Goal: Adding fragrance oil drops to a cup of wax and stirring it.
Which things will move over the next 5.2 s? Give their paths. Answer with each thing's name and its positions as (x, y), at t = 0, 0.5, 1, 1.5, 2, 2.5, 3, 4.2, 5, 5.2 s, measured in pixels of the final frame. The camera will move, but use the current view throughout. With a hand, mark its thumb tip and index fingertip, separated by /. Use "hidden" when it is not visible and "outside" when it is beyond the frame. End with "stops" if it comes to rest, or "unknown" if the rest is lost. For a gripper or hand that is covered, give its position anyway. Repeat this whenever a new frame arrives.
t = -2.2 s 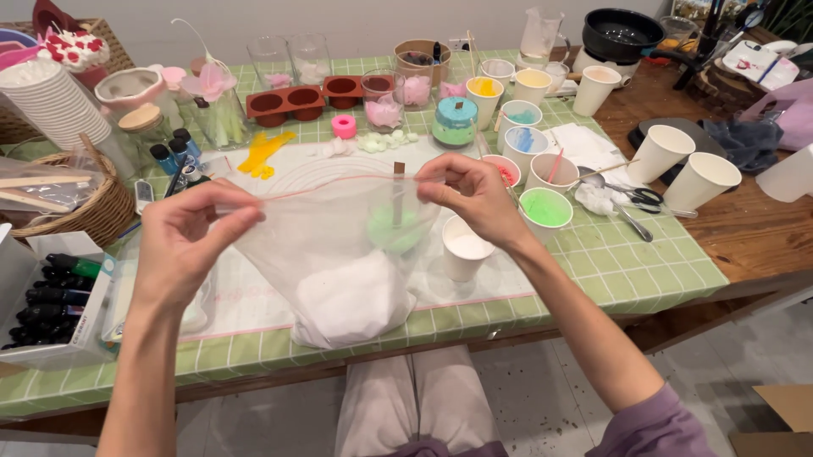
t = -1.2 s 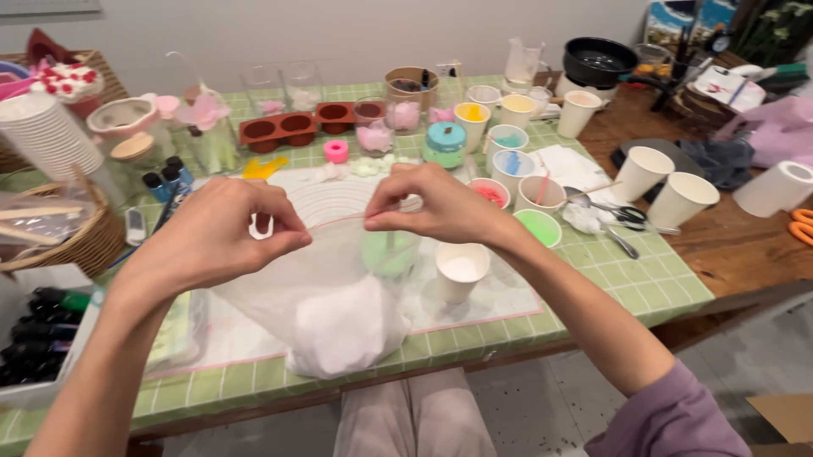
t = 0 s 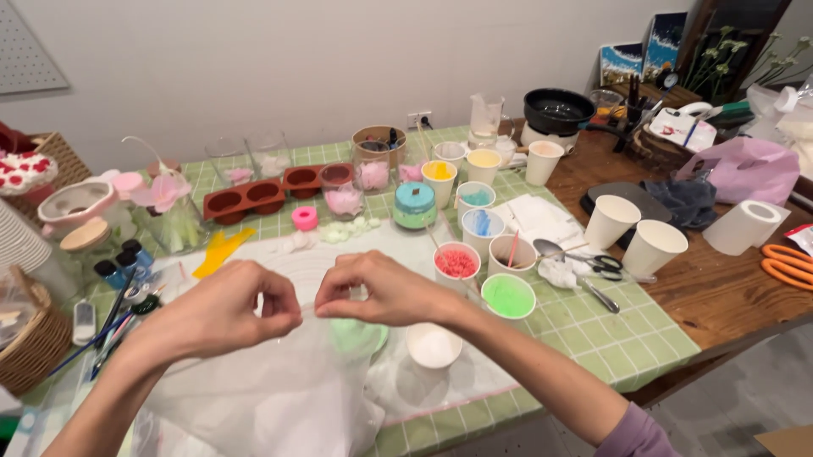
clear zip bag of white wax: (280, 394) (285, 404) (298, 377) (294, 377) (267, 344) (303, 174) (614, 201) (654, 304) (761, 261) (767, 247)
left hand: (299, 326)/(298, 319) (276, 348)/(275, 344) (186, 366)/(175, 370) (221, 308)/(216, 314) (111, 237)/(96, 239) outside outside (649, 38)/(639, 64) (634, 94)/(624, 115) (624, 104)/(616, 121)
right hand: (322, 318)/(320, 310) (329, 324)/(331, 315) (327, 321)/(331, 311) (303, 301)/(309, 297) (236, 251)/(246, 275) outside (643, 103)/(611, 70) (720, 256)/(684, 249) (802, 209)/(794, 194) (795, 184)/(789, 159)

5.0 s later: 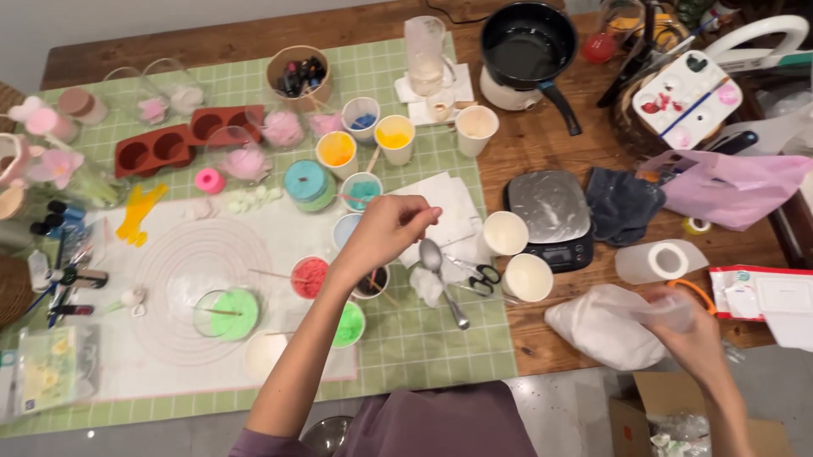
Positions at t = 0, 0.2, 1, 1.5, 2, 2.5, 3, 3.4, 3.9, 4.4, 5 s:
clear zip bag of white wax: (612, 325) (622, 317) (606, 270) stops
green glass fragrance oil bottle: (91, 278) (91, 278) (91, 278) (91, 278) (91, 278) (91, 278) (91, 278) (91, 278) (91, 278) (94, 279) (63, 289)
small silver bottle cap: (69, 275) (69, 275) (69, 275) (69, 275) (69, 275) (69, 275) (69, 275) (69, 275) (69, 275) (66, 276) (32, 284)
left hand: (439, 215)/(431, 229) (450, 201)/(444, 213) (500, 139)/(501, 149) (490, 116)/(491, 128) (485, 119)/(486, 131) (481, 123)/(482, 134) (445, 158)/(442, 162) (133, 307)/(158, 307) (137, 355)/(143, 353) (98, 294)/(56, 297) (64, 308)/(32, 310)
right hand: (643, 321)/(654, 298) (654, 295)/(676, 258) (559, 112)/(546, 120) (520, 114)/(508, 121) (521, 105)/(513, 116) (521, 100)/(528, 106) (577, 68)/(581, 74) (529, 104)/(520, 99) (356, 357)/(354, 345) (295, 426)/(305, 418) (217, 439)/(221, 430)

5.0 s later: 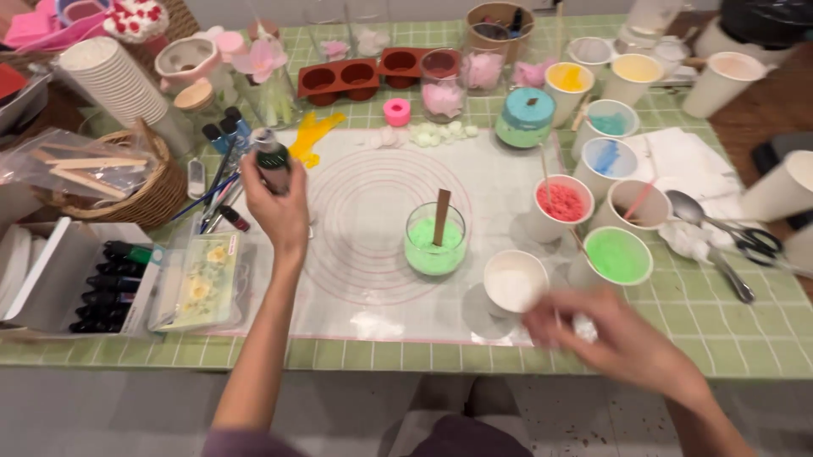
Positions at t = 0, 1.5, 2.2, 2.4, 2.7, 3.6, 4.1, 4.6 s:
green glass fragrance oil bottle: (273, 166) (486, 254) (515, 240) (522, 235) (519, 228) stops
small silver bottle cap: (264, 138) (613, 264) (577, 296) stops
left hand: (300, 165)/(271, 155) (510, 306)/(506, 277) (504, 238)/(513, 237) (521, 242)/(521, 239) (531, 247)/(524, 239) (532, 242)/(527, 235) (533, 244)/(527, 238) (530, 252)/(524, 244)
right hand: (533, 328)/(526, 322) (611, 289)/(595, 260) (577, 305)/(575, 289) stops

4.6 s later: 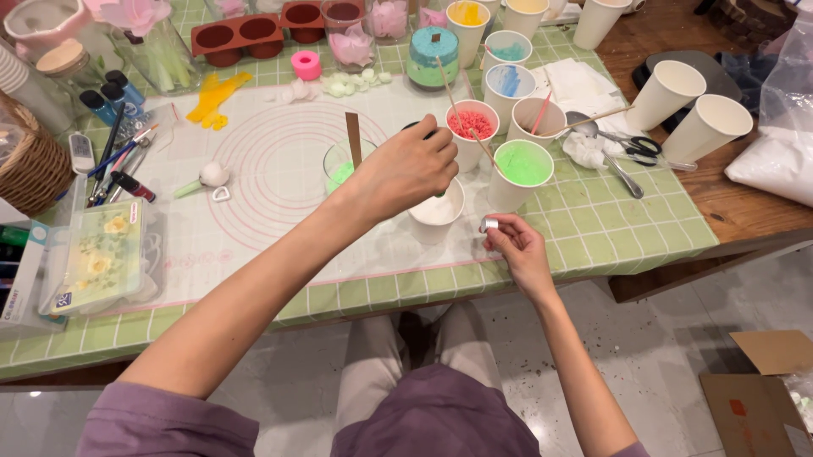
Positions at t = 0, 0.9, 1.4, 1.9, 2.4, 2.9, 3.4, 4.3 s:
green glass fragrance oil bottle: (424, 165) (426, 159) (424, 157) (422, 156) (430, 160) (412, 154) (432, 151) (425, 145)
left hand: (434, 177)/(427, 171) (435, 170)/(433, 168) (430, 168)/(428, 165) (430, 168)/(427, 165) (439, 173)/(438, 167) (417, 170)/(416, 168) (442, 166)/(442, 160) (436, 159)/(433, 157)

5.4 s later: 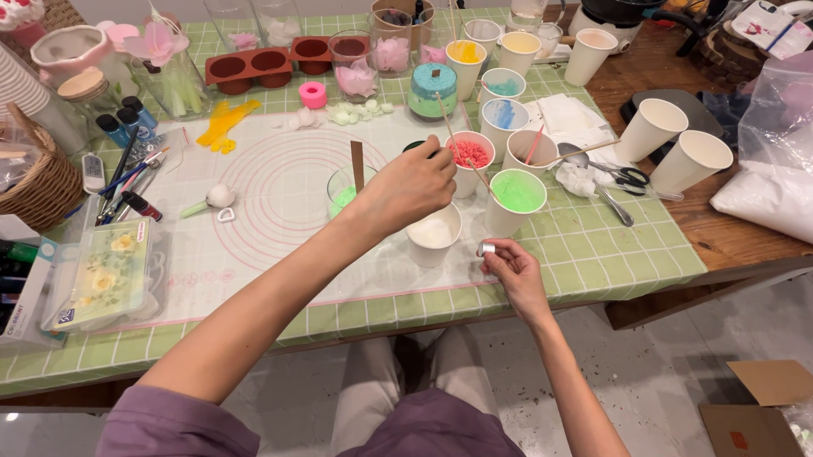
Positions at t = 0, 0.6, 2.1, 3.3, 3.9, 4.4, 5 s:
small silver bottle cap: (486, 249) (488, 249) (484, 220) (478, 219) (475, 215) stops
right hand: (489, 256)/(484, 245) (490, 256)/(485, 244) (488, 232)/(483, 212) (482, 228)/(477, 212) (479, 226)/(474, 210) stops

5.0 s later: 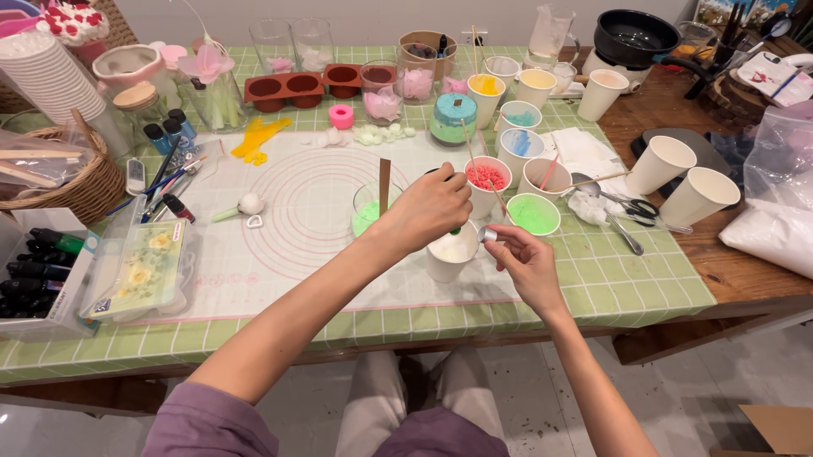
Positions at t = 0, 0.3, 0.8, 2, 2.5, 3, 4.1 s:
green glass fragrance oil bottle: (445, 207) (446, 209) (447, 211) (436, 219) (426, 210) (434, 216) (436, 216)
small silver bottle cap: (488, 235) (482, 235) (483, 233) (482, 220) (473, 205) (471, 213) (469, 216)
left hand: (449, 212)/(446, 211) (448, 214)/(445, 214) (448, 214)/(445, 214) (424, 234)/(439, 209) (439, 233)/(435, 204) stops
right hand: (490, 245)/(487, 229) (481, 247)/(482, 230) (482, 246)/(483, 228) (483, 234)/(482, 209) (475, 218)/(475, 190) (475, 226)/(471, 200) (491, 214)/(480, 208)

